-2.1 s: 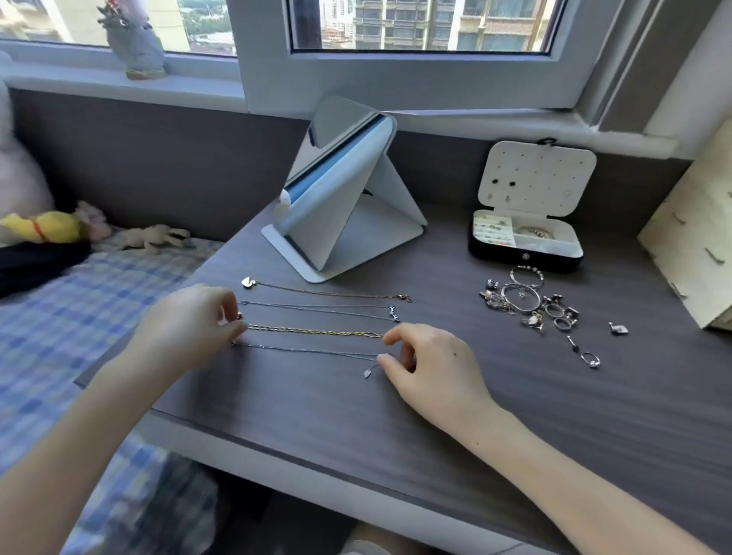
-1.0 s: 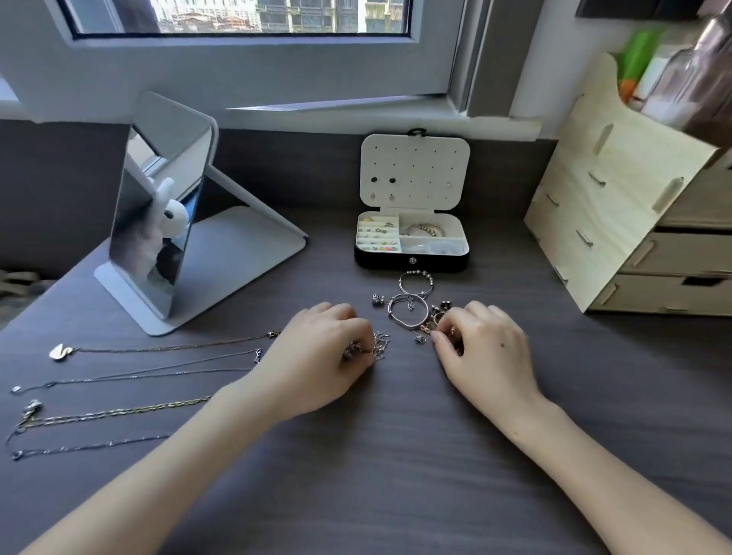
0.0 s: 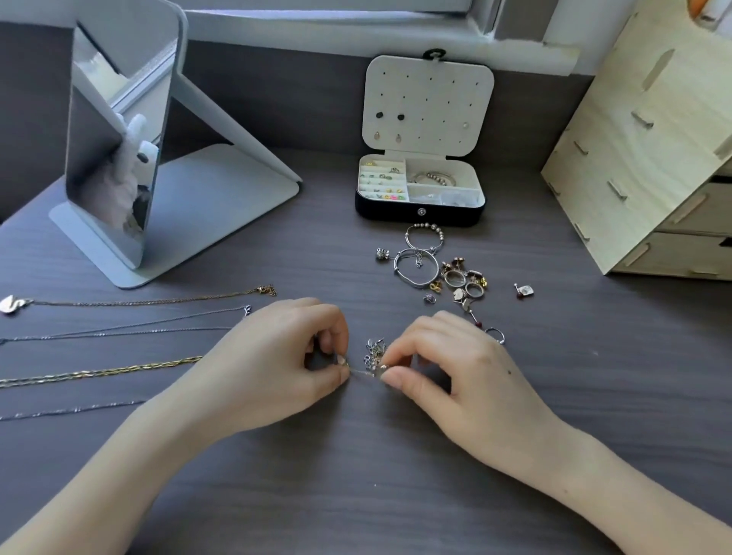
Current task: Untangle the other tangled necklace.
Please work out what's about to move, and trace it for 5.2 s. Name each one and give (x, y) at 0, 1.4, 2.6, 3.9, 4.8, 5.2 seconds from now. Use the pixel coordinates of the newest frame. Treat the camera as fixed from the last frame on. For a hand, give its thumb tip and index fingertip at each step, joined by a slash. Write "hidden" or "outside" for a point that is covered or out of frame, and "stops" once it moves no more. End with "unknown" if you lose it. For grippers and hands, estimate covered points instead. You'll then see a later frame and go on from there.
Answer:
tangled silver and gold necklaces: (373, 360) (377, 419) (392, 372) (435, 355) (426, 369) (422, 401)
left hand: (346, 371)/(340, 358) (329, 432)/(338, 414) (366, 342)/(360, 351) (408, 317)/(365, 343) (373, 286)/(325, 312) (359, 328)/(331, 335)
right hand: (382, 363)/(386, 366) (395, 370)/(397, 373) (430, 334)/(432, 344) (484, 394)/(484, 387) (492, 411)/(523, 443) (476, 500)/(517, 498)

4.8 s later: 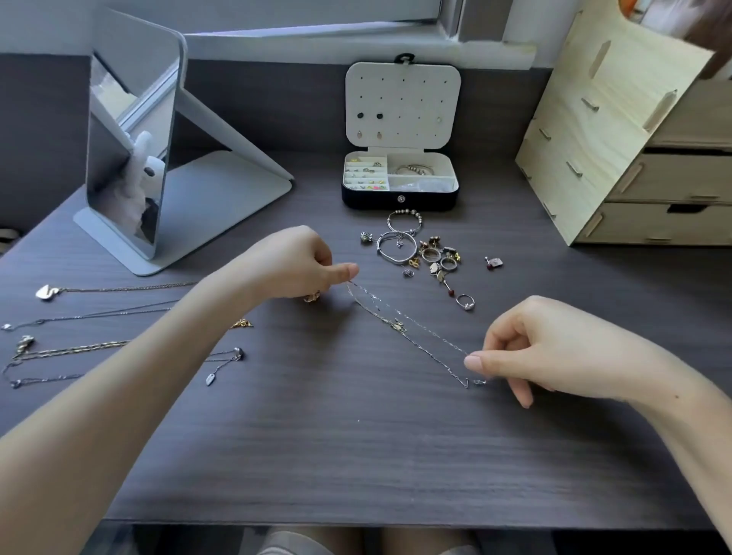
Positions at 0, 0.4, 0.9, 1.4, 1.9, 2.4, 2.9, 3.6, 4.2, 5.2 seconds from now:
tangled silver and gold necklaces: (400, 326) (396, 350) (396, 353) (394, 348) (402, 356) (401, 352) (398, 360) (387, 360) (366, 344) (347, 334)
left hand: (356, 262)/(315, 286) (345, 298)/(321, 305) (342, 298)/(324, 304) (355, 300)/(363, 302) (369, 330)/(369, 334) (365, 335)/(366, 330) (356, 328)/(362, 334) (361, 347)/(366, 341) (304, 273)/(308, 269) (308, 269)/(295, 266)
right hand: (455, 355)/(484, 381) (439, 421)/(477, 422) (392, 320)/(395, 321) (400, 312)/(404, 317) (425, 333)/(406, 324) (423, 316)/(403, 299) (398, 341)/(404, 332) (386, 354)/(400, 359) (400, 326)/(408, 333) (324, 292)/(335, 293)

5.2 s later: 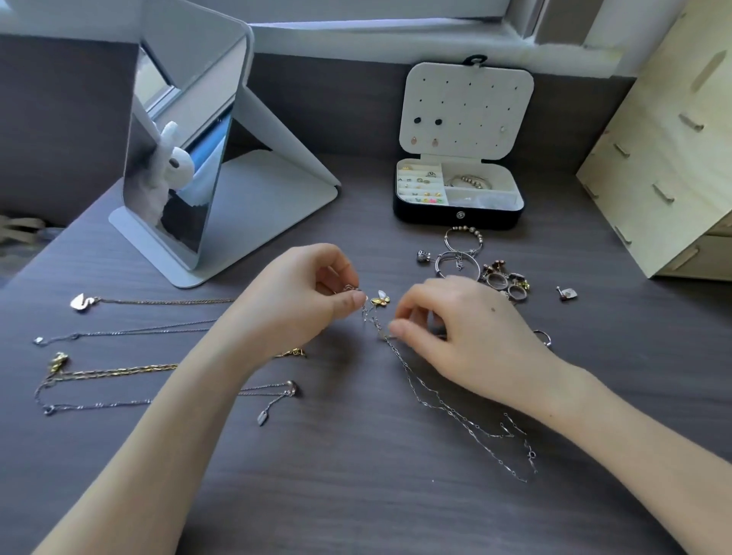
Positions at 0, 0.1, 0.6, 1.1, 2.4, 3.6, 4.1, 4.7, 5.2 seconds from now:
tangled silver and gold necklaces: (412, 372) (409, 370) (423, 412) (441, 418) (452, 418) (465, 408) (457, 401) (451, 402) (439, 404)
left hand: (368, 293)/(355, 290) (369, 300)/(358, 296) (377, 378)/(379, 370) (409, 369)/(403, 356) (410, 377)/(401, 384) (434, 376)/(430, 372) (404, 353)/(412, 358) (407, 340)/(418, 342) (422, 360)/(425, 358)
right hand: (389, 323)/(397, 323) (400, 359)/(414, 348) (460, 439)/(475, 419) (396, 370)/(405, 365) (410, 339)/(421, 351) (424, 327)/(432, 342) (428, 322)/(437, 331) (423, 334)/(428, 342) (414, 369)/(408, 367)

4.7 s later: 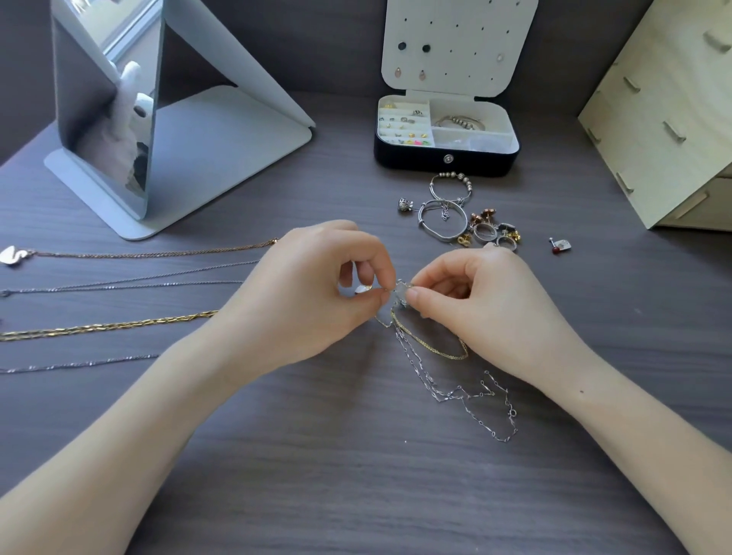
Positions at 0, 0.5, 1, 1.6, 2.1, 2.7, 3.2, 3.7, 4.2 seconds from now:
tangled silver and gold necklaces: (429, 360) (416, 363) (412, 361) (406, 356) (402, 346) (364, 320) (361, 339) (379, 366) (393, 353)
left hand: (382, 295)/(393, 296) (398, 317)/(400, 314) (371, 306)/(381, 307) (362, 310)/(377, 310) (336, 304)/(346, 302) (337, 300)/(352, 304) (361, 319)/(363, 306) (349, 317)/(344, 309) (325, 294)/(331, 294)
right hand: (402, 289)/(406, 297) (390, 326)/(383, 324) (392, 331)/(381, 330) (384, 325)/(377, 323) (390, 314)/(382, 306) (372, 292)/(370, 297) (336, 391)/(336, 396) (394, 351)/(391, 326) (420, 331)/(434, 334)

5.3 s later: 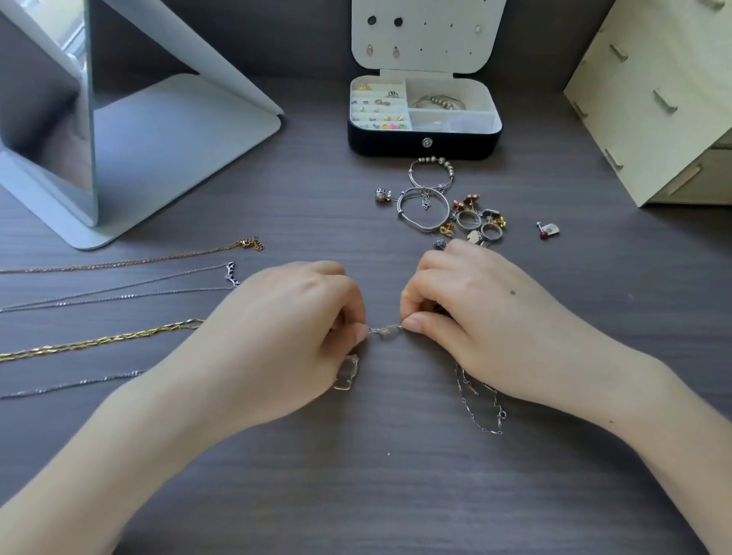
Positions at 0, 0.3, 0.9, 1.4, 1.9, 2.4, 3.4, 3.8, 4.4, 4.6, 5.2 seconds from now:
tangled silver and gold necklaces: (391, 333) (392, 309) (421, 310) (404, 322) (402, 326) (423, 324) (397, 344) (402, 339) (403, 340) (404, 342) (419, 339)
left hand: (372, 317)/(363, 329) (361, 300)/(359, 313) (408, 301)/(412, 302) (399, 302)/(403, 304) (387, 310)/(391, 323) (382, 306)/(380, 311) (401, 334)/(394, 337) (405, 332)/(396, 336) (409, 304)/(407, 341) (408, 327)/(408, 348) (404, 321)/(400, 337)
right hand: (404, 320)/(410, 328) (410, 288)/(413, 302) (418, 280)/(399, 289) (395, 303)/(386, 308) (397, 308)/(404, 325) (399, 301)/(405, 315) (397, 326)/(401, 340) (401, 322)/(406, 342) (394, 302)/(409, 311) (392, 300)/(406, 309) (408, 295)/(406, 302)

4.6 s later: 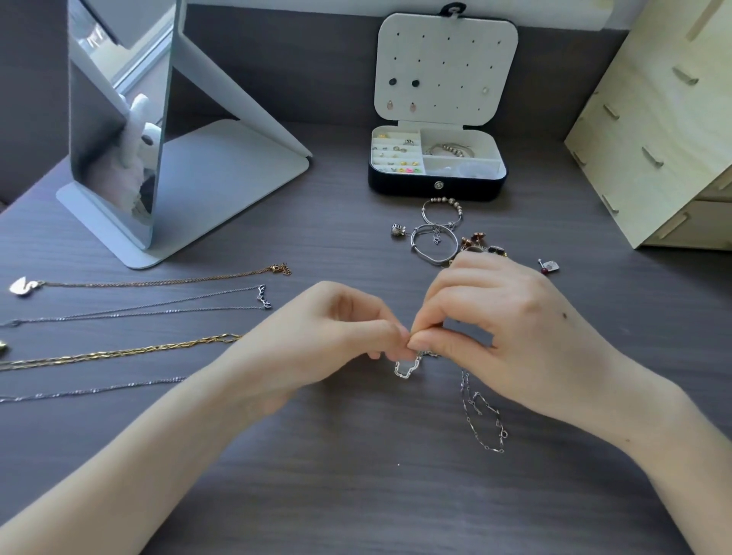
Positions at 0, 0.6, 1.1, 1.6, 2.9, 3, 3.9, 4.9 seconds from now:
tangled silver and gold necklaces: (415, 360) (429, 358) (431, 352) (426, 348) (417, 360) (417, 364) (406, 367) (398, 359)
left hand: (420, 346)/(419, 366) (417, 341)/(412, 357) (432, 312)/(422, 322) (427, 311)/(416, 322) (401, 337)/(403, 342) (404, 340)/(403, 345) (411, 327)/(410, 326) (412, 311)/(403, 310)
right hand: (406, 323)/(417, 332) (420, 319)/(418, 326) (415, 307)/(422, 324) (424, 282)/(419, 297) (413, 329)/(412, 342) (414, 335)/(413, 349) (405, 325)/(409, 340) (397, 333)/(407, 343)

